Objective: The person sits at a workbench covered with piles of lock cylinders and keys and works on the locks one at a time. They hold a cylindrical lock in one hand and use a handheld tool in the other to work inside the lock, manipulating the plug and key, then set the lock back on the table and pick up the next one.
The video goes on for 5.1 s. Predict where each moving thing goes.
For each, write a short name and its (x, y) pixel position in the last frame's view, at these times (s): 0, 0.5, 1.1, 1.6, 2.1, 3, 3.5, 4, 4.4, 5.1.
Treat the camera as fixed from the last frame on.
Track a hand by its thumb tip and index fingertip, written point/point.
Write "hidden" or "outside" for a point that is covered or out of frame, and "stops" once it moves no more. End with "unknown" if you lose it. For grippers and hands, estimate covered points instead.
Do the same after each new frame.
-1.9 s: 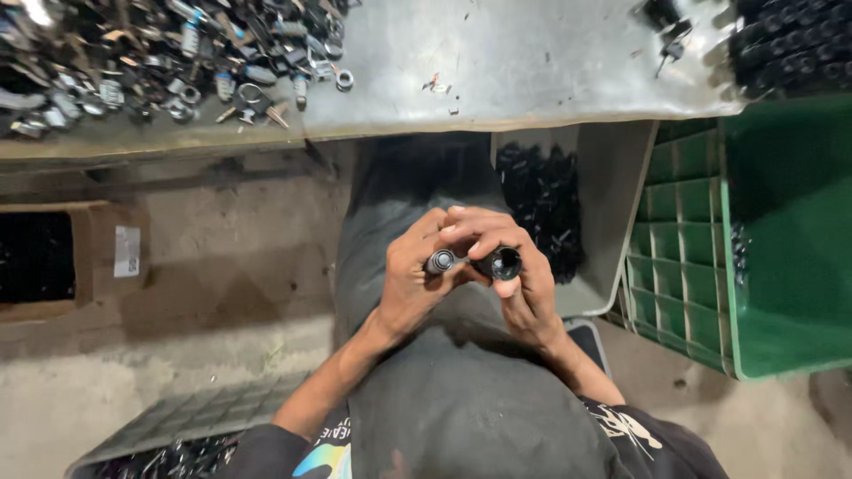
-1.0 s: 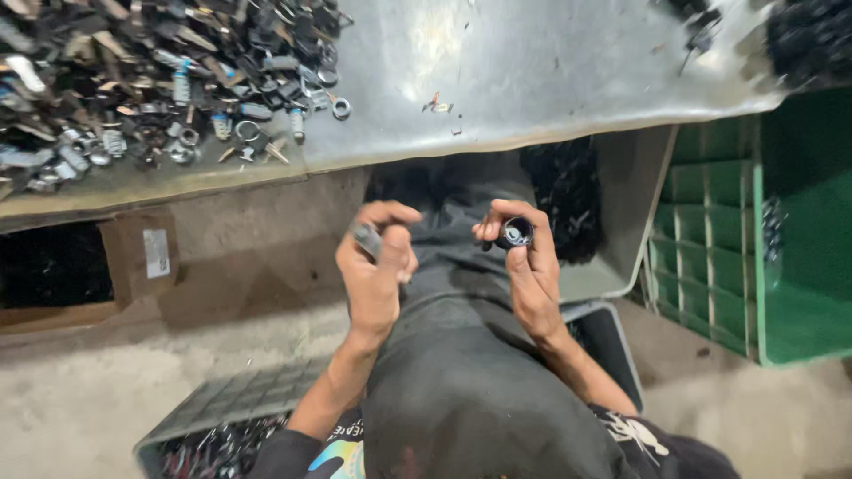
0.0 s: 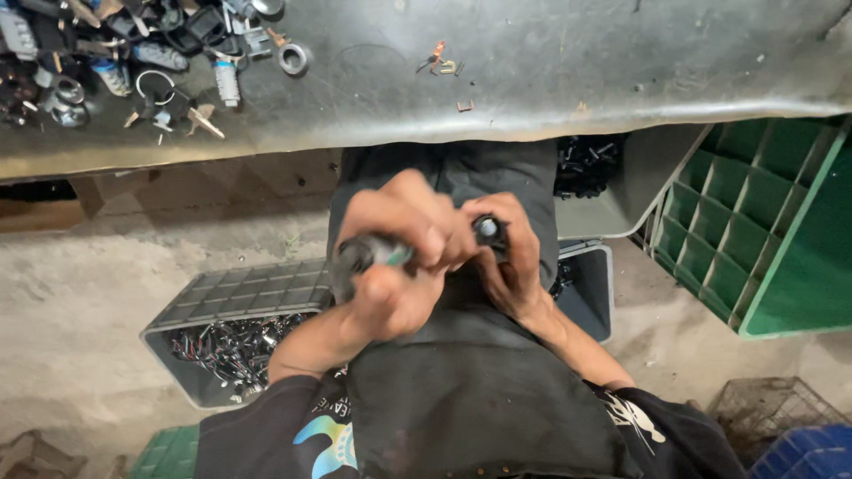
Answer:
gray-handled screwdriver: (379, 254) (384, 251) (371, 271) (368, 261) (385, 273) (411, 205) (397, 214) (393, 295) (417, 201) (377, 212)
black cylindrical lock with keys: (489, 230) (486, 222) (481, 228) (485, 229) hidden hidden hidden hidden hidden (471, 266)
left hand: (369, 289)/(424, 238) (387, 279)/(438, 236) (375, 300)/(433, 250) (366, 292)/(433, 247) (389, 294)/(445, 252) (455, 199)/(435, 235) (445, 200)/(436, 234) (434, 248)/(430, 273) (461, 191)/(429, 232) (428, 197)/(408, 241)
right hand: (471, 240)/(476, 204) (468, 230)/(472, 199) (457, 230)/(463, 208) (461, 226)/(466, 207) (447, 235)/(466, 203) (469, 271)/(458, 258) (466, 263)/(452, 237) (464, 251)/(466, 225) (448, 279)/(447, 239) (459, 281)/(465, 243)

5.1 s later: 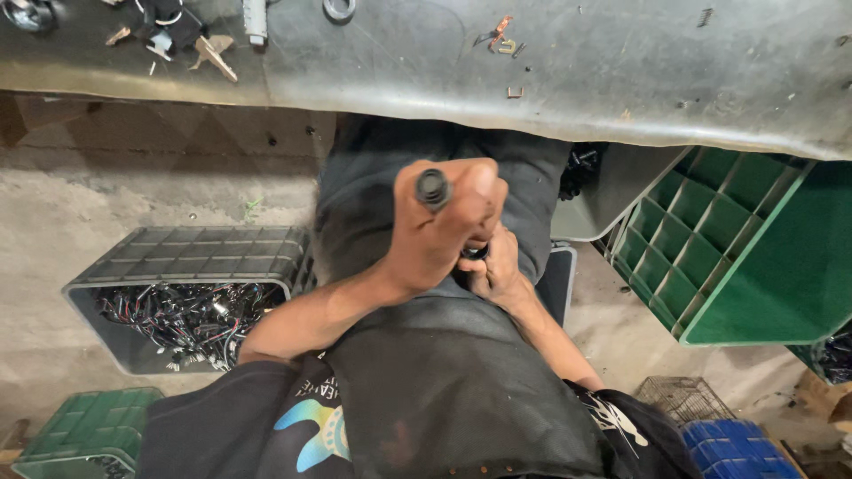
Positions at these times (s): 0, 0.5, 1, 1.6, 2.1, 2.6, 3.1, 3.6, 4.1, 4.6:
gray-handled screwdriver: (434, 192) (361, 225) (427, 238) (342, 274) (440, 241) (440, 251) (432, 246) (444, 216) (449, 197) (453, 214)
black cylindrical lock with keys: (474, 250) (506, 242) (518, 253) (498, 267) hidden hidden hidden hidden (487, 246) (488, 248)
left hand: (487, 185)/(456, 221) (443, 193)/(423, 200) (478, 252)/(468, 233) (301, 319)/(400, 280) (413, 249)/(467, 267) (389, 313)/(447, 284) (379, 314)/(435, 280) (429, 218)/(448, 241) (428, 177)/(453, 220) (448, 209)/(456, 239)
right hand: (463, 263)/(469, 228) (500, 263)/(488, 231) (510, 272)/(501, 236) (476, 282)/(489, 244) (485, 269)/(496, 236) (526, 200)/(515, 230) (518, 206)/(484, 262) (433, 235)/(457, 232) (480, 260)/(480, 222) (475, 257)/(474, 223)

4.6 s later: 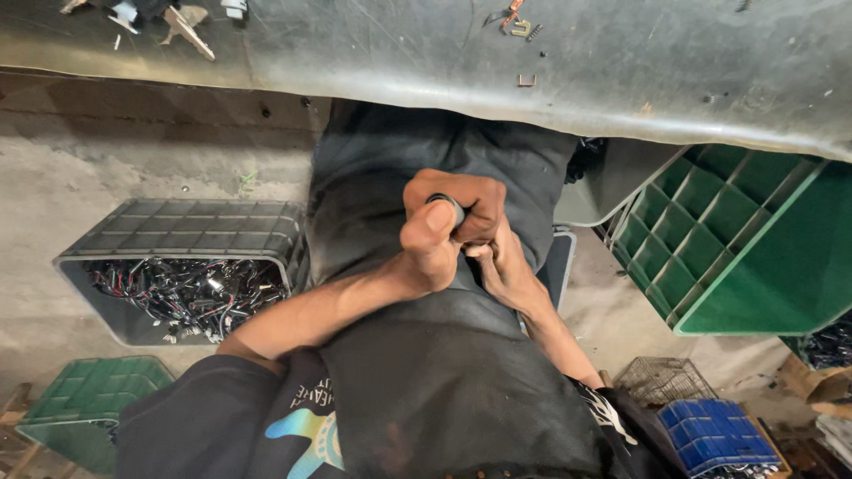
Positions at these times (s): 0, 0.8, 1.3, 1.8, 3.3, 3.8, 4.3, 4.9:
gray-handled screwdriver: (450, 210) (428, 238) (433, 237) (434, 271) (449, 244) (469, 226) (471, 207) (344, 259)
black cylindrical lock with keys: (486, 238) (488, 240) (497, 229) (503, 235) hidden hidden (480, 247) (480, 230)
left hand: (445, 208)/(453, 234) (410, 243)/(440, 254) (416, 257)/(450, 254) (403, 297)/(454, 275) (439, 248)/(449, 262) (450, 219)/(457, 248) (462, 182)/(465, 224) (330, 296)/(384, 275)
right hand: (472, 246)/(473, 210) (468, 250)/(479, 222) (485, 230)/(491, 203) (472, 225)/(491, 205) (477, 254)/(471, 243) (473, 245)/(475, 236) (483, 264)/(481, 204) (481, 249)/(468, 220)

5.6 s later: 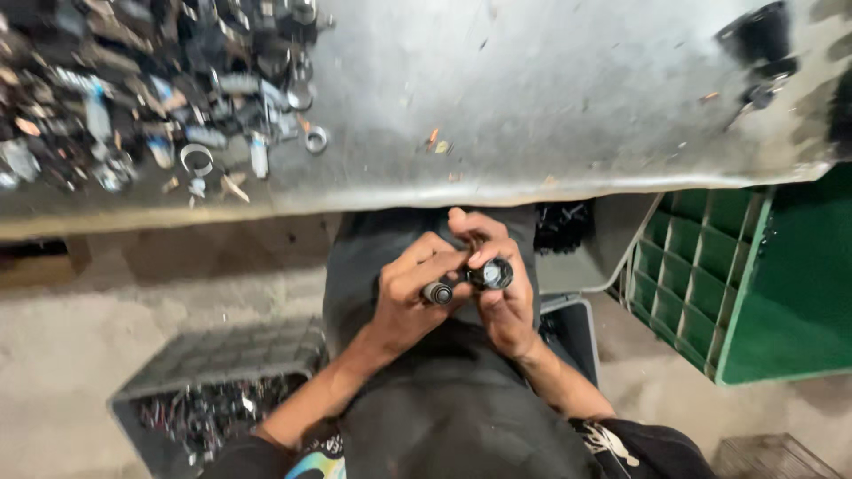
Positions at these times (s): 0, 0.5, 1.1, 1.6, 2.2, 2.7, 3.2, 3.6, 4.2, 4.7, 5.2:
gray-handled screwdriver: (438, 291) (408, 238) (427, 118) outside outside outside (370, 222) (388, 251) (349, 292) (372, 291) (389, 301)
black cylindrical lock with keys: (491, 274) (678, 86) outside outside outside outside outside hidden hidden hidden hidden
black cylindrical lock with keys: hidden outside outside outside outside outside (516, 121) (482, 236) (461, 262) (460, 265) (472, 282)
bunch of black locks: hidden hidden outside outside outside outside (484, 51) stops
left hand: (476, 282)/(468, 257) (453, 205)/(456, 192) (416, 129)/(442, 75) unknown
right hand: (491, 294)/(472, 255) (659, 90)/(693, 78) outside unknown

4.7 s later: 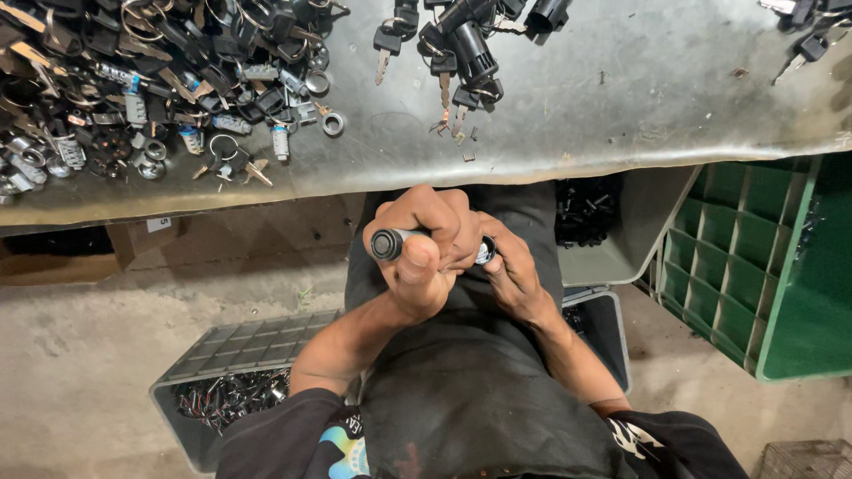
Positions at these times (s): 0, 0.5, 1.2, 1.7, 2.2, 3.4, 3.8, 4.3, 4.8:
gray-handled screwdriver: (397, 243) (413, 258) (403, 280) (416, 270) (467, 241) (284, 231) (258, 220) (250, 224) (334, 212)
black cylindrical lock with keys: (485, 250) (497, 268) (513, 315) (524, 311) (511, 317) outside outside outside outside
left hand: (412, 250)/(436, 251) (469, 231)/(452, 268) (458, 269)/(441, 300) (468, 266)/(454, 295) (506, 243)/(479, 275) (316, 204)/(318, 239) (286, 197)/(296, 236) (275, 200)/(283, 239) (358, 186)/(364, 168)
right hand: (484, 262)/(464, 233) (489, 267)/(474, 252) (513, 328)/(477, 292) (529, 328)/(489, 289) (511, 323)/(489, 299) (299, 19)/outside outside outside outside

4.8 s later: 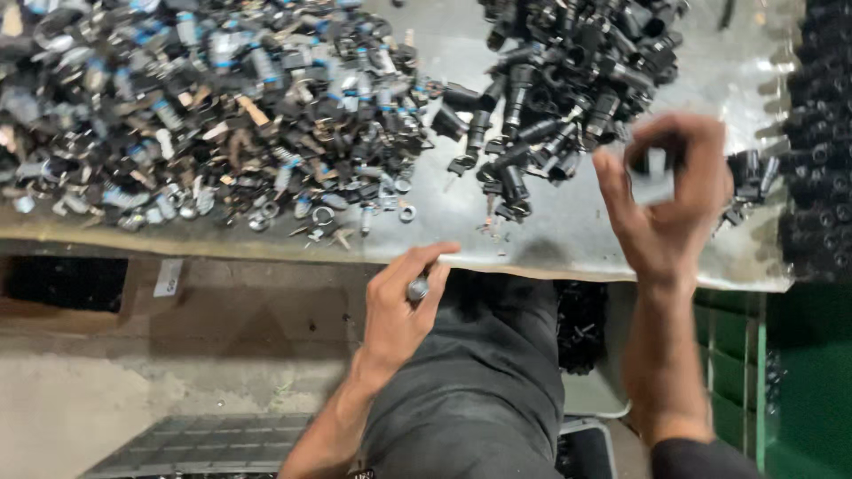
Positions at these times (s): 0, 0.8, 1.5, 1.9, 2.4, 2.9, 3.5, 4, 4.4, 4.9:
gray-handled screwdriver: (418, 286) (523, 222) (482, 333) (426, 298) (451, 354) (427, 362) (466, 354) (476, 346) (475, 337) (473, 347)
black cylindrical lock with keys: (513, 184) (566, 211) (523, 323) (540, 343) (520, 375) (514, 368) (512, 376) (514, 383) (516, 378) (523, 385)
left hand: (441, 269)/(449, 257) (521, 226)/(551, 198) (511, 345)/(520, 301) (451, 304)/(454, 297) (432, 363)/(463, 375) (401, 378)/(443, 381) (453, 370)/(479, 373) (467, 359)/(492, 366) (462, 342)/(491, 360) (457, 351)/(488, 370)
right hand: (598, 151)/(639, 131) (595, 318)/(622, 308) (500, 345)/(499, 307) (509, 361)/(519, 334) (485, 378)/(507, 358) (487, 384)/(501, 356) (481, 401)/(484, 362) (481, 408)/(489, 382) (485, 401)/(490, 379) (507, 394)/(503, 386)

